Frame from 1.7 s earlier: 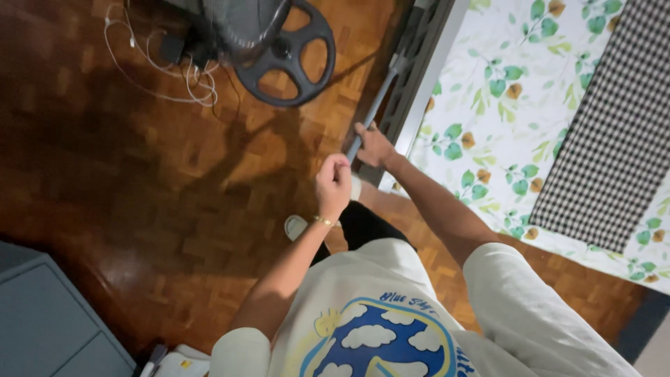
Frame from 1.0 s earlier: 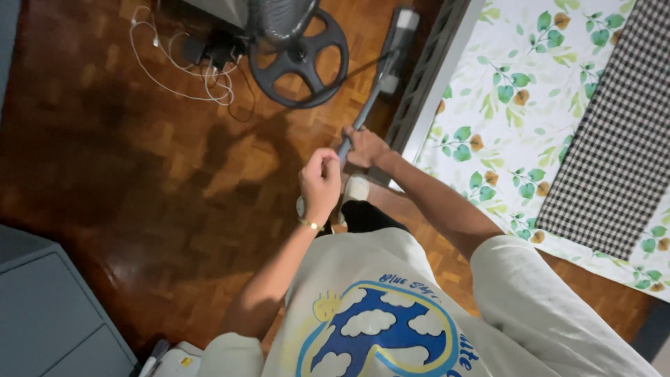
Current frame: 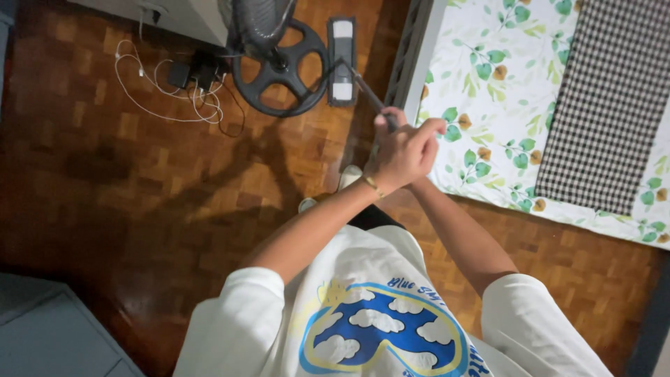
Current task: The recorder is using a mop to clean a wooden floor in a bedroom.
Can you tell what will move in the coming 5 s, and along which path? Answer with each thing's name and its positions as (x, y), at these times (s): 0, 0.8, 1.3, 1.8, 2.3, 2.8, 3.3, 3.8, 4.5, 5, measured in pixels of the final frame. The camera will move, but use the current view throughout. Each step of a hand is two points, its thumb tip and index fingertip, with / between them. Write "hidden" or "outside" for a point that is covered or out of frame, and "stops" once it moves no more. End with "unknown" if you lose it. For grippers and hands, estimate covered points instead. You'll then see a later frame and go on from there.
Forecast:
gray flat mop: (363, 86) (420, 37) (413, 9) outside outside outside outside outside outside outside
left hand: (434, 133)/(445, 128) (529, 101)/(543, 94) (523, 66)/(539, 56) outside (485, 16)/(482, 20) outside outside/(538, 6) outside outside outside
right hand: (368, 138)/(372, 121) (470, 84)/(456, 82) (449, 47)/(448, 47) (420, 1)/outside (407, 1)/outside outside outside outside outside outside

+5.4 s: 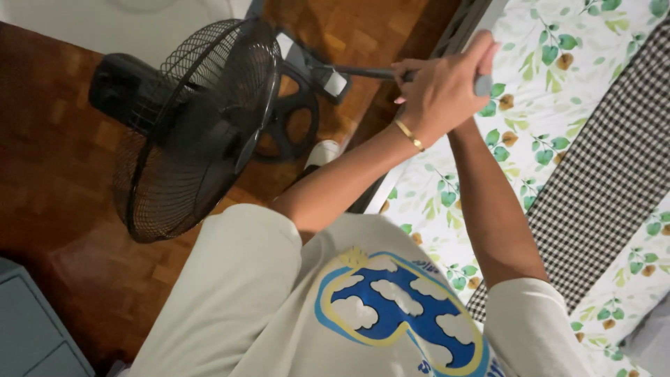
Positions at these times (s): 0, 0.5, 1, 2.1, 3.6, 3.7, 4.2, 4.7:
gray flat mop: (361, 71) (396, 79) (390, 65) (390, 60) (358, 52) (361, 57) (392, 87) (410, 108)
left hand: (490, 53)/(486, 52) (521, 104)/(511, 70) (442, 89)/(446, 79) (446, 84)/(438, 87) (406, 58)/(398, 67) (412, 66)/(403, 77) (444, 107)/(439, 111) (448, 139)/(449, 129)
right hand: (484, 98)/(481, 73) (529, 100)/(540, 93) (540, 80)/(537, 96) (536, 69)/(530, 92) (460, 62)/(461, 76) (470, 73)/(472, 88) (514, 120)/(510, 132) (513, 177)/(508, 184)

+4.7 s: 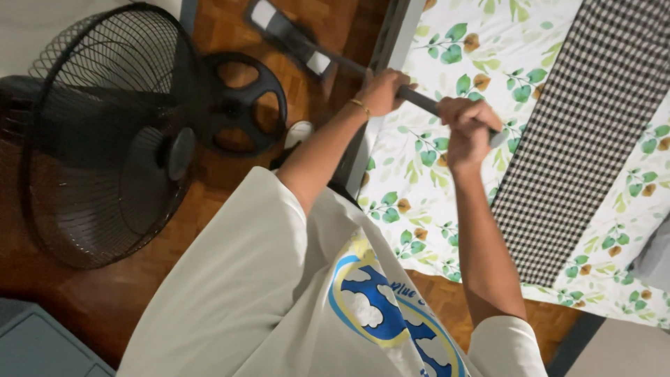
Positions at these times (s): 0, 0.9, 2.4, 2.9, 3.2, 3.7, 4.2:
gray flat mop: (356, 68) outside (299, 4) outside outside outside outside
left hand: (409, 95)/(409, 83) (386, 38)/(381, 47) (341, 46)/(331, 54) (357, 14)/(347, 24) (346, 28)/(339, 33) (299, 32)/(301, 30) (337, 33)/(330, 16)
right hand: (463, 120)/(461, 129) (395, 64)/(400, 69) (314, 57)/(317, 82) (347, 18)/(359, 30) (316, 31)/(329, 39) (297, 34)/(312, 42) (342, 3)/(348, 21)

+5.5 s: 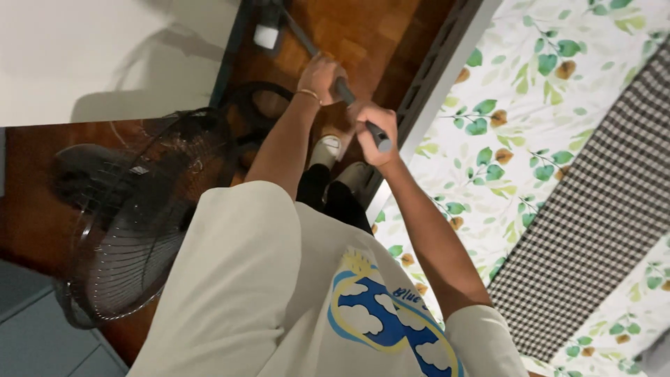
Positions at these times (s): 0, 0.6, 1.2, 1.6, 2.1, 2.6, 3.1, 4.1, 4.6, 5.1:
gray flat mop: (308, 44) (292, 83) (323, 20) outside outside outside outside outside outside (455, 15)
left hand: (336, 87)/(335, 82) (340, 111)/(337, 101) (378, 46)/(377, 48) outside/(392, 0) outside outside (428, 28)/(426, 28) outside/(448, 6) (416, 5)/(406, 10) (474, 73)/(476, 72)
right hand: (358, 130)/(358, 128) (348, 146)/(355, 160) (420, 39)/(418, 60) outside outside outside outside/(482, 28) outside outside (580, 74)/(575, 87)

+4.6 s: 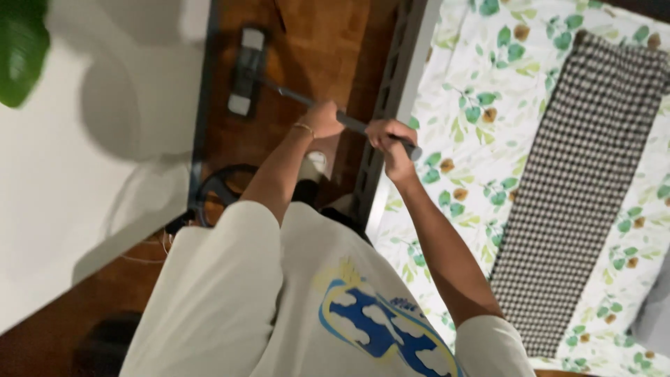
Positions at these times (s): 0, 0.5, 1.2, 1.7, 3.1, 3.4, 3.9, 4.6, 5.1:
gray flat mop: (301, 98) (372, 141) (400, 97) (378, 46) (423, 111) (414, 128) (348, 87) (386, 8) (413, 13)
left hand: (342, 123)/(335, 127) (405, 159)/(406, 157) (439, 121)/(439, 117) (421, 60)/(415, 67) (436, 134)/(423, 138) (416, 153)/(399, 153) (354, 126)/(350, 123) (402, 74)/(388, 77) (422, 81)/(407, 78)
right hand: (381, 139)/(380, 145) (470, 197)/(470, 203) (506, 148)/(512, 144) (470, 75)/(487, 64) (447, 166)/(447, 186) (407, 213)/(418, 219) (379, 183)/(391, 191) (408, 66)/(413, 87) (422, 71)/(429, 87)

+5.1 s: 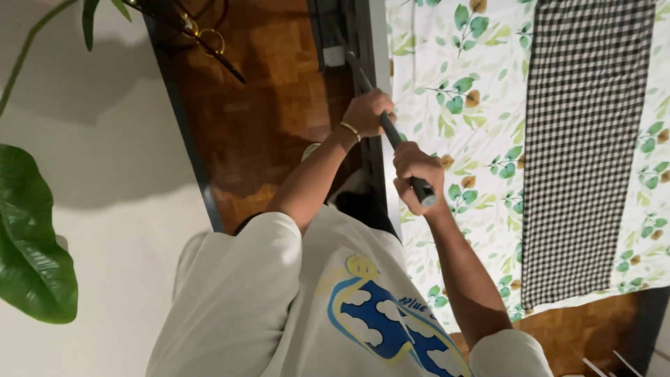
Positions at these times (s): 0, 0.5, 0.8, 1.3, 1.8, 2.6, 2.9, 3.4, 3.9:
gray flat mop: (364, 82) (356, 93) (376, 104) (379, 63) (337, 3) outside outside outside outside
left hand: (396, 117)/(380, 119) (379, 124)/(364, 127) (399, 129)/(384, 134) (413, 90)/(411, 85) (381, 44)/(378, 45) outside outside/(349, 4) (353, 25)/(354, 25) outside/(320, 5)
right hand: (393, 176)/(404, 186) (387, 187)/(402, 198) (419, 195)/(428, 200) (485, 116)/(472, 114) (426, 73)/(421, 64) (398, 0)/outside outside (417, 14)/(406, 10) (385, 12)/outside

